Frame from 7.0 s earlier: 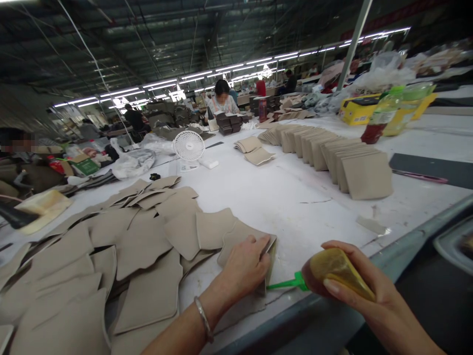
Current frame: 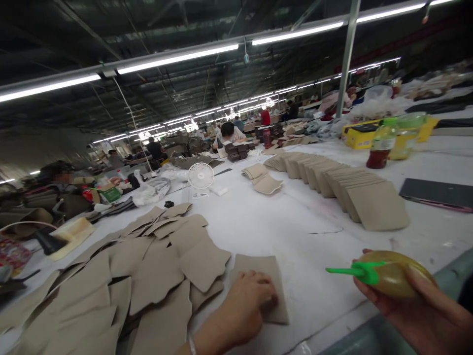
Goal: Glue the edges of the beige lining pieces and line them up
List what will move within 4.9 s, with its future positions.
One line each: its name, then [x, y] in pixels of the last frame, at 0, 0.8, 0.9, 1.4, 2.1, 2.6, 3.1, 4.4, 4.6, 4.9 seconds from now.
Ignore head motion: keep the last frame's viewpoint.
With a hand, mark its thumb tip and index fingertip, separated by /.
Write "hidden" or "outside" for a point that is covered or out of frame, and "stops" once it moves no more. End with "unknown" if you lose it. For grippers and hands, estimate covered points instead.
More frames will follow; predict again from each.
glue bottle with green nozzle: [392, 274] [348, 269] [343, 269] [322, 274] [330, 275] [326, 284] [326, 299] [333, 277] [330, 287] [331, 284]
beige lining piece: [259, 286] [251, 274] [252, 274] [251, 274] [251, 274] [251, 277] stops
left hand: [264, 312]/[281, 306] [265, 282]/[274, 271] [263, 276]/[276, 268] [265, 279]/[277, 277] [269, 280]/[279, 274] [269, 279]/[278, 268] stops

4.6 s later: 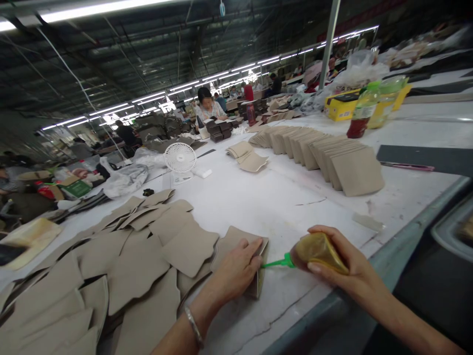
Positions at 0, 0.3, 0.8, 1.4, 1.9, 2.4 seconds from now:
glue bottle with green nozzle: [316, 253] [317, 251] [320, 239] [318, 258] [319, 272] [320, 263]
right hand: [310, 255]/[312, 231] [309, 248]/[314, 226] [311, 245]/[319, 223] [309, 257]/[314, 235] [311, 272]/[314, 248] [312, 264]/[318, 240]

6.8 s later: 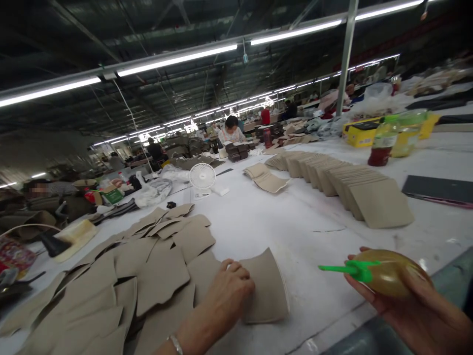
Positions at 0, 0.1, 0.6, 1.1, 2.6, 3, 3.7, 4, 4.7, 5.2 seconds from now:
glue bottle with green nozzle: [386, 273] [383, 275] [388, 277] [388, 272] [320, 257] [324, 255] [326, 266] [325, 277] [331, 284] [326, 294]
beige lining piece: [260, 288] [267, 288] [266, 288] [255, 274] stops
left hand: [247, 287]/[257, 294] [260, 286]/[264, 278] [287, 290]/[273, 269] [280, 289]/[275, 274] [270, 277]/[276, 278] [270, 278]/[279, 275] [272, 278]/[279, 266] stops
right hand: [396, 266]/[375, 255] [391, 269]/[371, 254] [387, 272]/[371, 253] [382, 269]/[372, 247] [306, 262]/[313, 239] [311, 257]/[319, 237] [314, 269]/[318, 249] [314, 279]/[316, 256] [322, 290]/[322, 265] [320, 293]/[319, 267]

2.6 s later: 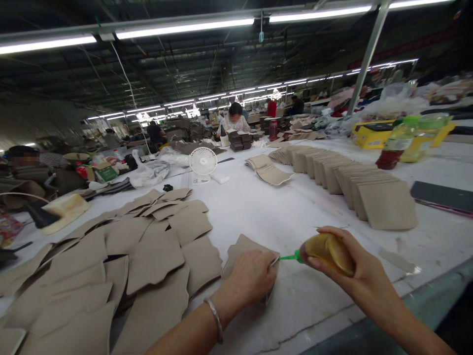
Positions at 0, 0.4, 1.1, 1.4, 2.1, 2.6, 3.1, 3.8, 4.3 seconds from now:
glue bottle with green nozzle: [327, 252] [331, 251] [334, 262] [332, 273] [337, 280] [330, 290] [338, 258] [338, 256] [340, 265]
left hand: [269, 267]/[275, 269] [270, 268]/[278, 266] [272, 269]/[278, 257] stops
right hand: [312, 256]/[321, 234] [318, 252]/[326, 232] [321, 264]/[325, 244] [321, 274]/[322, 251] [328, 286]/[327, 260] [326, 288]/[323, 262] [329, 265]/[334, 244] [329, 263]/[336, 242] [330, 267]/[336, 246]

